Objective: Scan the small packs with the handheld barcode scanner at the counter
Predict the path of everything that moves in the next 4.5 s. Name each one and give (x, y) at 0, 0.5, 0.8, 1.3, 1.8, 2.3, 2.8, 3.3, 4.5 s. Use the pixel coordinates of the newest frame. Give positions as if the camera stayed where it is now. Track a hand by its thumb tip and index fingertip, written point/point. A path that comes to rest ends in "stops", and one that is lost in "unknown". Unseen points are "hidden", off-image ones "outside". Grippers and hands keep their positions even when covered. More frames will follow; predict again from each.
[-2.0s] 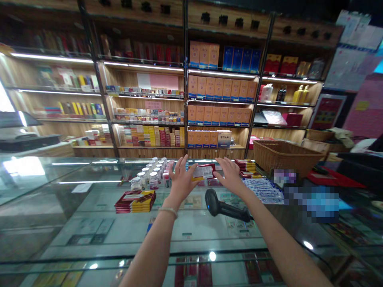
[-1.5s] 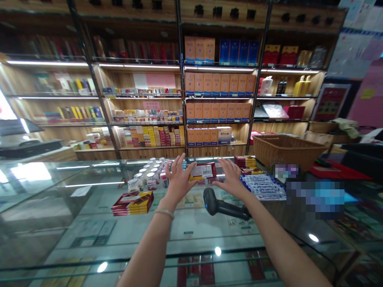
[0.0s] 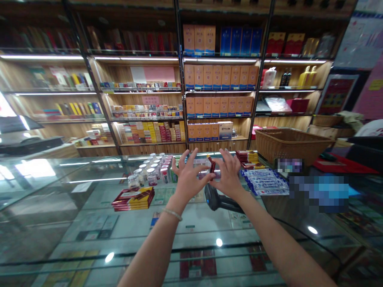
red and yellow small pack: (208, 165) (206, 167) (209, 166) (209, 166) (209, 164) (194, 162) (165, 170) (137, 188) (134, 192)
left hand: (212, 173)/(208, 170) (209, 172)/(206, 174) (201, 167)/(201, 170) (196, 165)/(196, 164) (198, 172)/(198, 156) (181, 173)/(180, 153) (151, 180)/(151, 159) (124, 200)/(127, 180) (120, 210)/(122, 199)
right hand: (210, 175)/(212, 161) (209, 175)/(209, 162) (214, 173)/(217, 157) (219, 172)/(221, 158) (221, 171)/(221, 157) (206, 171)/(207, 156) (178, 176)/(180, 161) (148, 196)/(153, 180) (143, 210)/(155, 195)

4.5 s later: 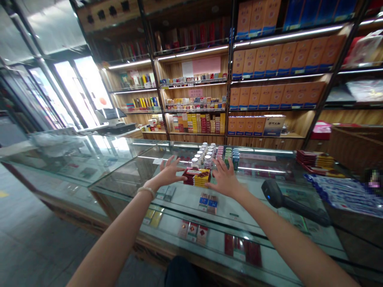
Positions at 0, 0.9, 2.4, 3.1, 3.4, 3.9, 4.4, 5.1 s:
left hand: (186, 179)/(186, 171) (188, 178)/(184, 158) (256, 161)/(253, 144) (311, 152)/(302, 137) (316, 153)/(303, 141) (321, 159)/(304, 152) (322, 162)/(302, 160) (321, 163)/(305, 162)
right hand: (205, 184)/(212, 174) (208, 180)/(213, 164) (298, 171)/(301, 150) (346, 158)/(354, 143) (341, 156)/(345, 147) (336, 160)/(341, 159) (334, 161)/(339, 164) (335, 163)/(339, 164)

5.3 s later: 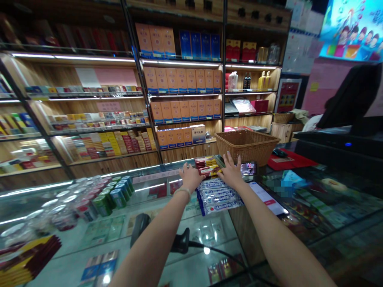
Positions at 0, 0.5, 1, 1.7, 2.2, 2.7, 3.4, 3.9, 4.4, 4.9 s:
red and yellow small pack: (208, 171) (202, 162) (185, 159) (138, 173) (139, 186) (144, 188) (139, 194) (128, 200) (126, 203) (137, 215)
left hand: (206, 175)/(199, 175) (194, 171)/(188, 166) (175, 170)/(169, 163) (126, 187)/(120, 178) (125, 199)/(121, 189) (129, 204)/(123, 194) (136, 210)/(129, 186) (133, 205)/(125, 188) (135, 207)/(126, 190) (145, 218)/(140, 194)
right hand: (218, 172)/(221, 172) (214, 166)/(216, 166) (199, 163)/(201, 162) (159, 179)/(162, 176) (157, 191)/(161, 190) (157, 190)/(162, 192) (150, 194)/(158, 196) (132, 207)/(140, 206) (159, 192)/(155, 182) (154, 211)/(149, 187)

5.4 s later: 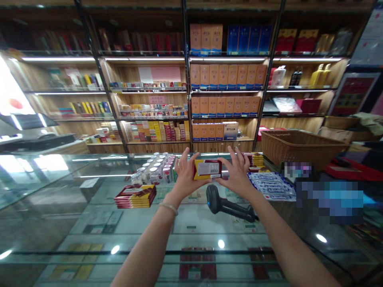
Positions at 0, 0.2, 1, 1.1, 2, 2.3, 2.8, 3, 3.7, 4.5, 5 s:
red and yellow small pack: (208, 169) (207, 167) (204, 166) (203, 166) (198, 163) (199, 164) (200, 164) (199, 164) (200, 164) (201, 163) (204, 166)
black handheld barcode scanner: (226, 206) (226, 206) (226, 206) (226, 206) (234, 170) (228, 180) (226, 184) (225, 184) (224, 189) (226, 200) (226, 200)
left hand: (210, 181)/(198, 154) (204, 177)/(193, 152) (198, 175)/(195, 159) (197, 175)/(194, 158) (193, 172)/(189, 156) (194, 173)/(190, 158) (195, 172)/(190, 158) (194, 173)/(190, 158) (195, 174)/(190, 158) (195, 173)/(191, 157) (198, 175)/(195, 159)
right hand: (216, 176)/(219, 161) (218, 173)/(219, 160) (215, 183)/(219, 162) (215, 199)/(219, 174) (229, 177)/(228, 172) (228, 192)/(225, 178) (227, 198)/(225, 185) (227, 197)/(225, 181) (227, 197)/(225, 188) (220, 178)/(222, 160) (218, 172)/(217, 157)

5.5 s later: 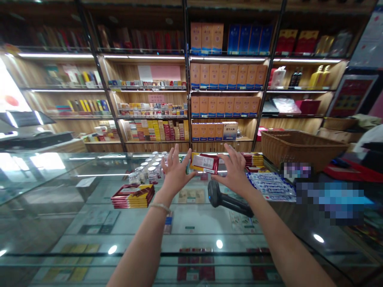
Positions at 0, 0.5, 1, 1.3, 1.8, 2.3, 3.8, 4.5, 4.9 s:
red and yellow small pack: (205, 163) (204, 164) (203, 166) (206, 165) (209, 164) (209, 166) (134, 189) (133, 193) (132, 190)
left hand: (194, 172)/(190, 152) (206, 171)/(202, 168) (205, 169)/(203, 171) (198, 166)/(199, 168) (201, 167)/(193, 154) (198, 175)/(197, 157) (117, 202)/(123, 183) (119, 205)/(125, 188) (119, 207)/(120, 186)
right hand: (214, 174)/(217, 157) (209, 175)/(209, 162) (205, 176)/(203, 162) (211, 173)/(213, 155) (218, 170)/(221, 156) (216, 172)/(220, 159) (136, 199)/(147, 184) (134, 203)/(146, 189) (138, 204)/(151, 188)

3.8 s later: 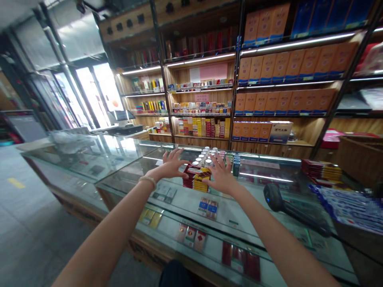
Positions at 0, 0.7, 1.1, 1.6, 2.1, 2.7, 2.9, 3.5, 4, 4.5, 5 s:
left hand: (187, 178)/(189, 165) (188, 181)/(189, 169) (188, 182)/(186, 167) (187, 179)/(184, 164) (195, 179)/(193, 157) (227, 172)/(225, 152) (238, 171)/(236, 153) (284, 166)/(275, 151) (314, 164)/(299, 152) (324, 167)/(307, 160) (326, 174)/(307, 172)
right hand: (202, 179)/(207, 169) (200, 181)/(206, 173) (203, 183)/(210, 173) (203, 183)/(210, 173) (209, 183)/(212, 162) (239, 180)/(242, 158) (250, 180)/(253, 158) (304, 167)/(307, 151) (332, 166)/(339, 157) (338, 172)/(346, 170) (334, 173)/(343, 169)

